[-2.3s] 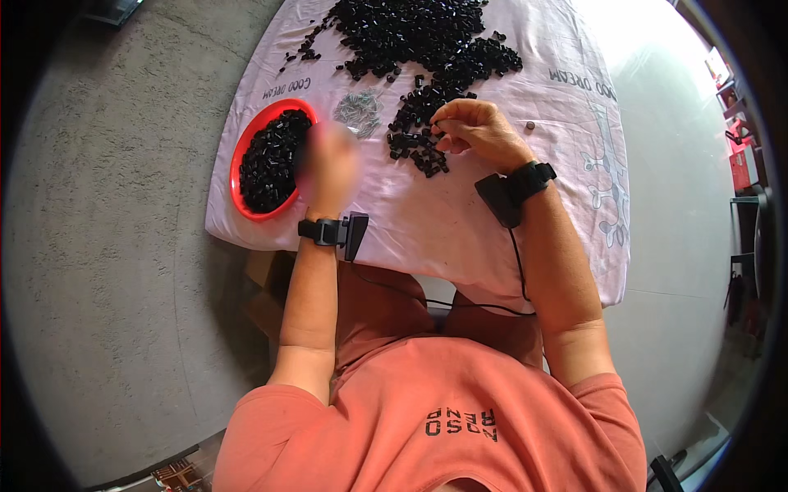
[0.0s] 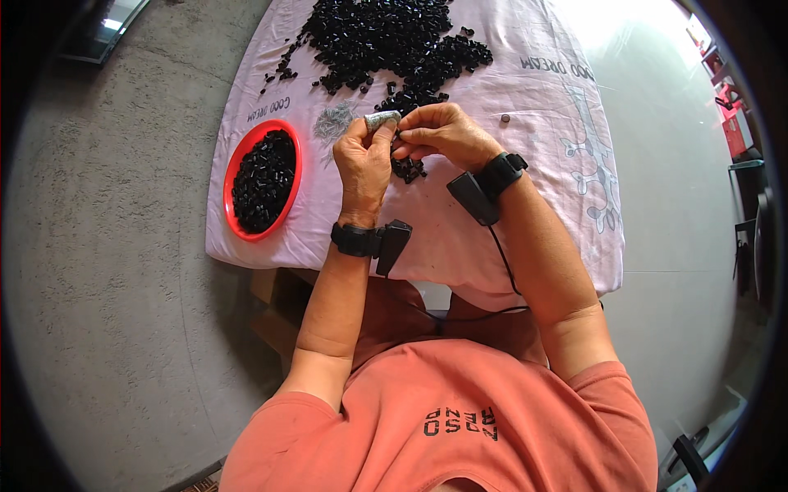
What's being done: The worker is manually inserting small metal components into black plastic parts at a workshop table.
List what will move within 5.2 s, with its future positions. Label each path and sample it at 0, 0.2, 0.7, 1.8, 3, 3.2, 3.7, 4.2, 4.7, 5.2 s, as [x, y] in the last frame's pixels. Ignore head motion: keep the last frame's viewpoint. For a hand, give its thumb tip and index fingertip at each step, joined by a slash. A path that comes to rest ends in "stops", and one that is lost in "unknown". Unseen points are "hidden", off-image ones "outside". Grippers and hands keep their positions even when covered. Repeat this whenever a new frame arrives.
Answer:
small black plastic part: hidden hidden hidden hidden [382, 163] [381, 165] [381, 167] [384, 158] [394, 135] [396, 134]
left hand: [392, 121]/[395, 119] [391, 122]/[392, 120] [396, 123]/[390, 124] [391, 127]/[391, 130] [376, 170]/[368, 165] [377, 172]/[369, 166] [375, 172]/[370, 165] [386, 164]/[382, 153] [387, 142]/[388, 130] [389, 139]/[390, 128]
right hand: [403, 130]/[395, 129] [404, 130]/[397, 129] [404, 129]/[398, 130] [408, 124]/[402, 127] [418, 112]/[413, 117] [416, 116]/[411, 120] [412, 121]/[409, 125] [407, 132]/[404, 135] [403, 139]/[400, 142] [403, 141]/[402, 145]

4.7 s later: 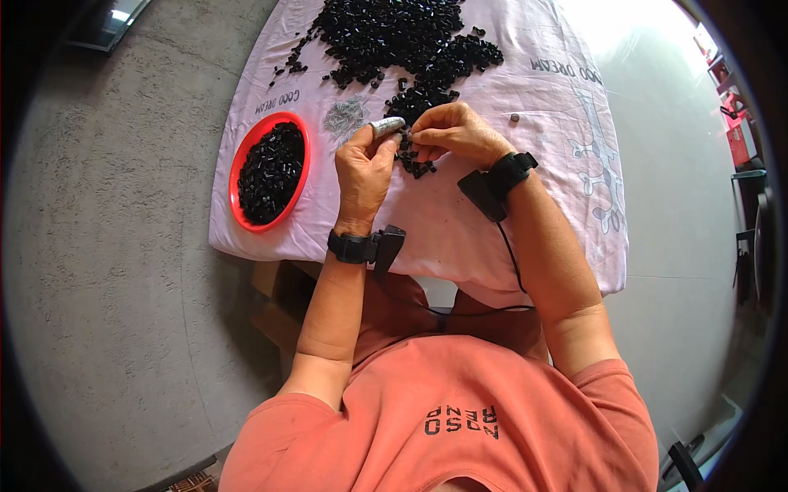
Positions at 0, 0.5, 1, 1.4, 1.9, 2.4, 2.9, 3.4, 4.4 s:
left hand: [396, 137]/[398, 125] [399, 134]/[400, 123] [401, 135]/[402, 124] [399, 135]/[400, 125] [407, 139]/[403, 127] [407, 140]/[402, 123] [412, 145]/[413, 128] [412, 139]/[410, 129] [414, 134]/[408, 132]
right hand: [412, 134]/[410, 138] [412, 136]/[411, 141] [413, 134]/[409, 135] [414, 134]/[410, 130] [414, 132]/[412, 124] stops

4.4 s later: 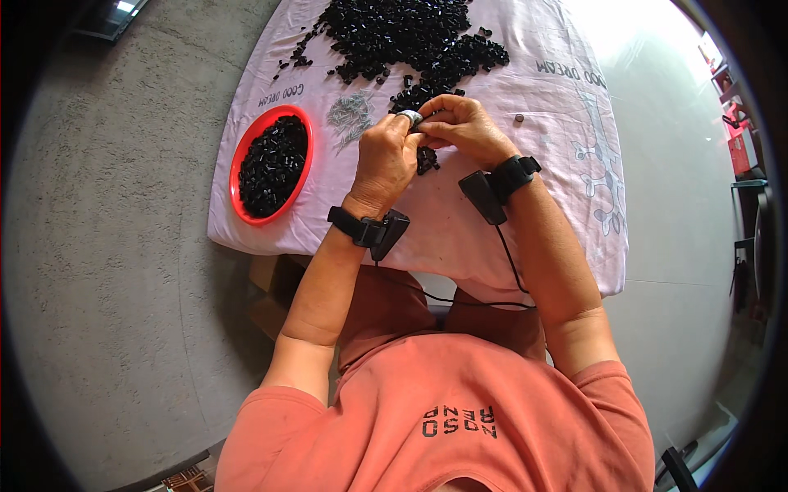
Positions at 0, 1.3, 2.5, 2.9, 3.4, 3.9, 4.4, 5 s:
small black plastic part: [415, 128] hidden hidden hidden hidden [323, 182] hidden hidden
left hand: [418, 131]/[413, 128] [337, 140]/[336, 133] [325, 162]/[327, 151] [326, 163]/[326, 155] [321, 171]/[323, 170] [321, 186]/[319, 183] [290, 167]/[284, 166] [375, 150]/[374, 140]
right hand: [423, 124]/[418, 116] [446, 101]/[441, 98] [440, 106]/[436, 104] stops

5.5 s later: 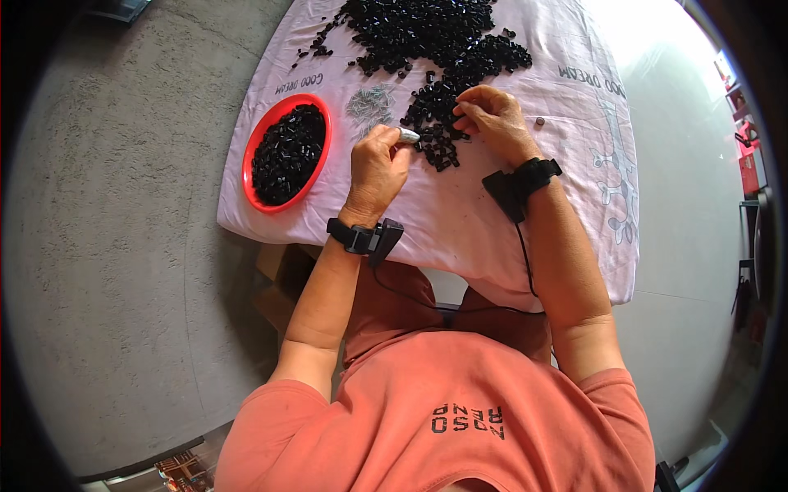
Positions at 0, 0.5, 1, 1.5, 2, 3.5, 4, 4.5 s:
small black plastic part: hidden hidden hidden [453, 164] [453, 164] hidden hidden [422, 133]
left hand: [405, 146]/[408, 138] [432, 158]/[436, 149] [431, 158]/[431, 153] [451, 163]/[449, 159] [443, 162]/[441, 159] [353, 143]/[351, 138] [363, 153]/[359, 153] [415, 137]/[410, 134]
right hand: [462, 103]/[457, 101] [475, 89]/[466, 87] [468, 93]/[461, 90] [466, 95]/[461, 94] [464, 97]/[459, 95] [453, 108]/[443, 101] [448, 111]/[437, 108] [437, 131]/[427, 129]

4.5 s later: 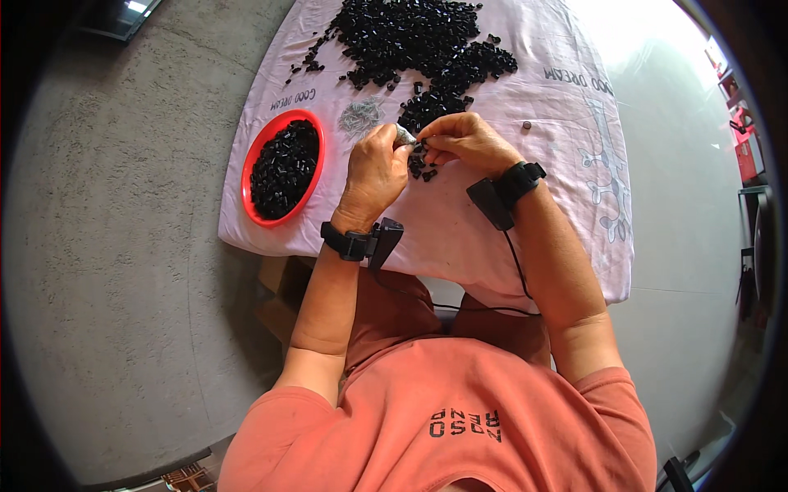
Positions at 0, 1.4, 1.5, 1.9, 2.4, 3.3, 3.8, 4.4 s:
left hand: [405, 148]/[401, 145] [408, 137]/[411, 132] [408, 136]/[411, 131] [411, 134]/[414, 127] [413, 158]/[411, 155] [390, 176]/[392, 166] [393, 175]/[391, 170] [390, 160]/[387, 152]
right hand: [427, 141]/[418, 139] [424, 144]/[420, 143] [425, 144]/[420, 143] [425, 141]/[420, 141] [435, 117]/[429, 120] [445, 108]/[437, 108] [459, 94]/[452, 93] [452, 101]/[445, 100]

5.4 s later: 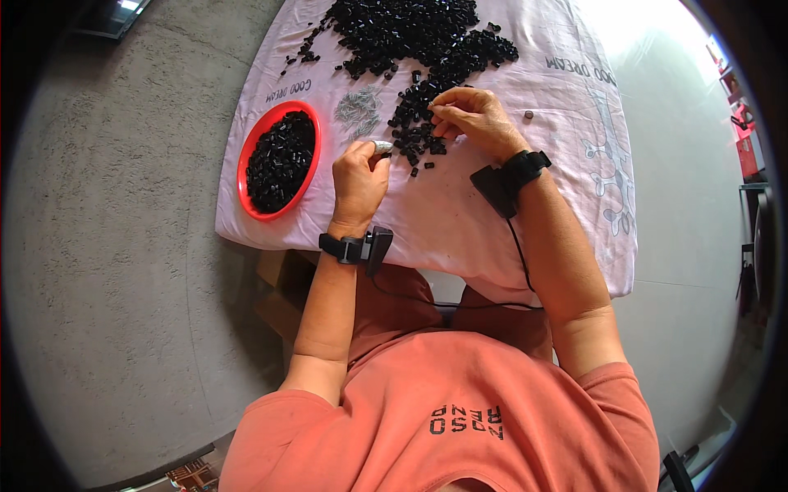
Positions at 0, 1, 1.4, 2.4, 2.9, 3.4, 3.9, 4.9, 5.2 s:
small black plastic part: [385, 155] [412, 115] [419, 118] [417, 116] [419, 119] [421, 120] [428, 115] [418, 121] [428, 110]
left hand: [386, 157]/[385, 147] [407, 116]/[408, 107] [413, 116]/[415, 110] [409, 115]/[411, 110] [410, 119]/[412, 113] [422, 135]/[420, 117] [416, 131]/[418, 117] [418, 132]/[423, 101] [421, 132]/[419, 108]
right hand: [435, 107]/[429, 107] [429, 119]/[422, 121] [425, 122]/[420, 124] [423, 124]/[420, 122] [423, 124]/[420, 120] [424, 125]/[423, 111] [425, 122]/[413, 105] stops

